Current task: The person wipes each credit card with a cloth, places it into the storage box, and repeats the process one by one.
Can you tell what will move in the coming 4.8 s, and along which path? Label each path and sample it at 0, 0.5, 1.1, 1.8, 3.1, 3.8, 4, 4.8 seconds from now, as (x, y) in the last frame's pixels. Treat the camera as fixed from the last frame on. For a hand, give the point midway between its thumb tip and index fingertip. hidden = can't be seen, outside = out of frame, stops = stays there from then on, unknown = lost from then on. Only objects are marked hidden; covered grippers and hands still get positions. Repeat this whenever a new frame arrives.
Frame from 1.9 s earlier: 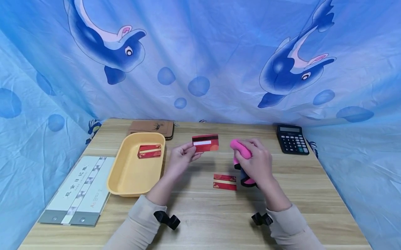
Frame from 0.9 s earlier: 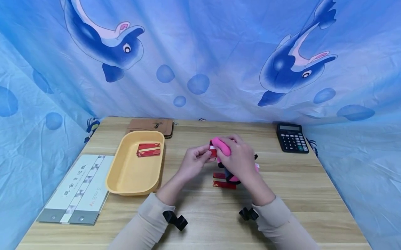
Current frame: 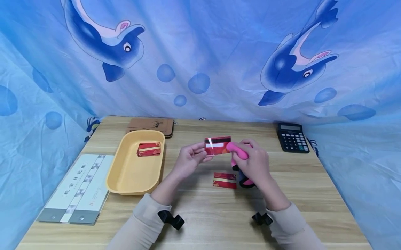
pink and black cloth: (241, 159) (235, 152) (226, 161) (247, 156) (243, 157) stops
red credit card: (217, 145) (218, 148) (216, 144) (198, 141) (148, 145) (146, 144) (144, 141) (150, 139)
left hand: (204, 149) (209, 150) (203, 148) (183, 142) (132, 145) (129, 145) (127, 143) (134, 141)
right hand: (231, 149) (220, 141) (213, 154) (238, 146) (234, 147) stops

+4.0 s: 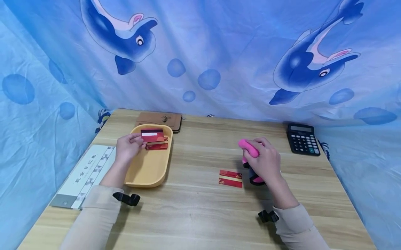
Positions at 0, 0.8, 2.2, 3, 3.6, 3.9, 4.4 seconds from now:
red credit card: (152, 135) (159, 134) (206, 157) stops
left hand: (136, 137) (143, 135) (189, 151) (151, 141) (149, 145) (149, 144) (143, 135)

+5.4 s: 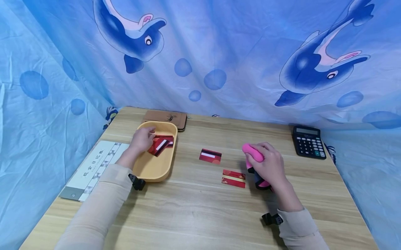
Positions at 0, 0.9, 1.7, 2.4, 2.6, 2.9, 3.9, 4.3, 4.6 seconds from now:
red credit card: (211, 156) (211, 156) (211, 156) (211, 156) (211, 156) (211, 156) (209, 156) (210, 145) (191, 129)
left hand: (150, 131) (150, 144) (154, 134) (195, 135) (204, 142) (208, 153) (204, 154) (199, 141) (179, 124)

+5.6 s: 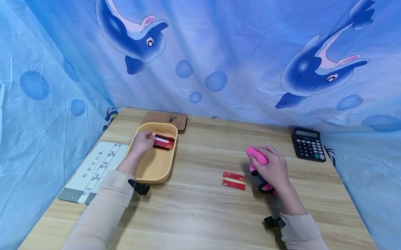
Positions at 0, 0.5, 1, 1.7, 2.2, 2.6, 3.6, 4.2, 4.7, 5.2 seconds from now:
pink and black cloth: (259, 163) (261, 163) (266, 162) (263, 163) (264, 162) (264, 162) (255, 155) (241, 152) (247, 157) (250, 151)
red credit card: (234, 181) (234, 181) (234, 181) (234, 181) (234, 181) (228, 177) (229, 140) (228, 146) (233, 139) (232, 141)
left hand: (149, 135) (165, 127) (206, 143) (226, 172) (229, 178) (223, 176) (215, 139) (228, 140) (220, 139) (222, 141)
right hand: (250, 153) (252, 153) (257, 151) (254, 151) (255, 150) (255, 151) (245, 142) (230, 140) (235, 146) (237, 138)

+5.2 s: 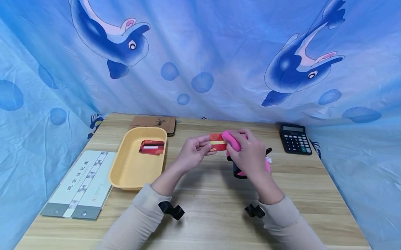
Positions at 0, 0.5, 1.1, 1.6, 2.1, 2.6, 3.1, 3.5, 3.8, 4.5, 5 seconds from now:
pink and black cloth: (238, 150) (224, 157) (240, 155) (249, 152) (249, 151) (239, 153) (228, 155) (222, 158) (233, 159) (236, 152) (229, 158)
red credit card: (221, 142) (221, 140) (212, 141) (210, 137) (206, 136) (217, 142) (216, 149) (223, 141) (218, 139) (221, 145) (217, 141)
left hand: (211, 142) (210, 143) (197, 139) (196, 136) (195, 136) (205, 143) (213, 147) (210, 146) (205, 141) (212, 147) (203, 142)
right hand: (225, 138) (210, 150) (229, 146) (240, 140) (240, 140) (228, 142) (215, 144) (210, 151) (220, 150) (223, 141) (217, 150)

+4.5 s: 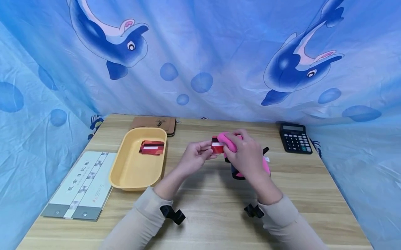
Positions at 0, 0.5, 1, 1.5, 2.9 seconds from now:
pink and black cloth: (236, 151) (228, 157) (241, 155) (242, 155) (248, 159)
red credit card: (220, 145) (217, 141) (188, 132) (158, 129) (154, 147)
left hand: (211, 147) (203, 142) (174, 132) (144, 130) (143, 140)
right hand: (222, 141) (216, 150) (230, 146) (233, 146) (240, 148)

